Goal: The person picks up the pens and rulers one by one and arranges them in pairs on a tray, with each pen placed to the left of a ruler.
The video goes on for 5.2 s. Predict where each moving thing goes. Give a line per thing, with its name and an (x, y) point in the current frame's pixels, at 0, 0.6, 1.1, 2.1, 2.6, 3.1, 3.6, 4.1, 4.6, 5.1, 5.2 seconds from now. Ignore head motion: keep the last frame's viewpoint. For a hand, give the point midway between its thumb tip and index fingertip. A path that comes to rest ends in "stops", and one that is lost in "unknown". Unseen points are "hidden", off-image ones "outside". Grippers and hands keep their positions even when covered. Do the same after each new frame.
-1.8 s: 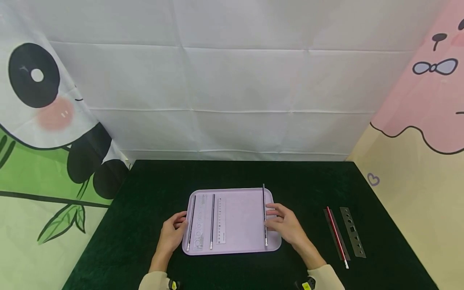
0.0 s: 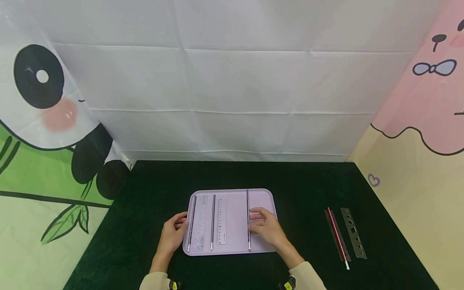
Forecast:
black pencil: (249, 220) (244, 220) (241, 220) (237, 221) (236, 221) stops
right hand: (243, 218) (238, 218) (234, 219) (230, 219) stops

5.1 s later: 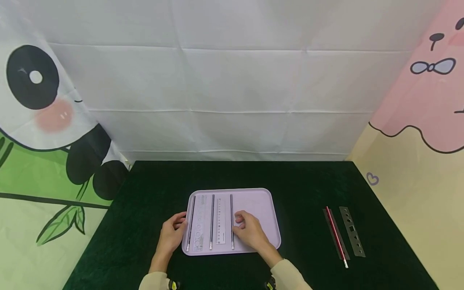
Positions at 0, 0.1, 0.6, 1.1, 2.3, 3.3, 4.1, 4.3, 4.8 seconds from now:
right hand: (227, 221) (228, 221) (232, 222) (237, 221) (251, 223) (263, 225) (277, 226) (280, 227) (290, 226)

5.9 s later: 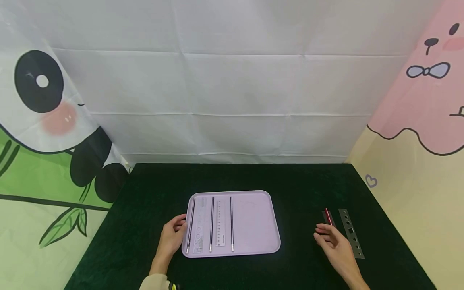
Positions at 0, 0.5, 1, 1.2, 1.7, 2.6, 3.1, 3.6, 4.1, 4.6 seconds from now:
right hand: (308, 227) (320, 227) (332, 227) (337, 227) (344, 229) (349, 234) stops

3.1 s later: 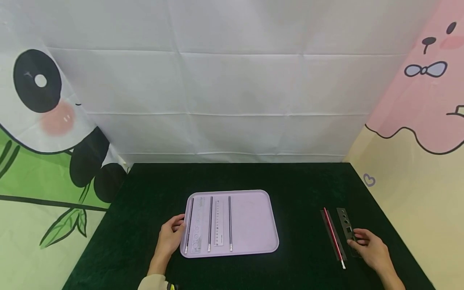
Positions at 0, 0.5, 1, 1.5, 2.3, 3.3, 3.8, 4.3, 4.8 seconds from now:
clear stencil ruler with holes: (349, 232) (349, 231) (349, 231) (349, 230) (347, 226) (337, 220) (328, 219) (317, 218) (308, 218)
right hand: (344, 234) (344, 235) (345, 235) (347, 233) (346, 229) (335, 224) (326, 223) (317, 220) (307, 220)

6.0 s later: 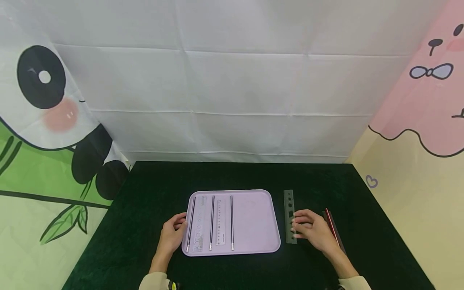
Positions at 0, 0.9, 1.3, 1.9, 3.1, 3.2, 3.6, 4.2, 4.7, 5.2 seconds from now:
clear stencil ruler with holes: (289, 217) (277, 215) (271, 215) (262, 216) (248, 219) (248, 219) (246, 219) stops
right hand: (287, 219) (274, 217) (268, 216) (259, 217) (245, 218) (244, 218) (242, 219) (240, 221) stops

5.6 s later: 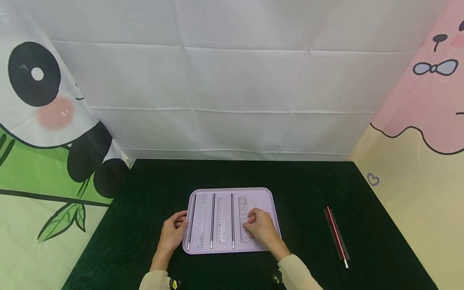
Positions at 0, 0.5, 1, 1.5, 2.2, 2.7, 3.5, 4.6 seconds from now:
right hand: (239, 220) (239, 220) (239, 220) (240, 220) (249, 218) (256, 216) (268, 213) (285, 216)

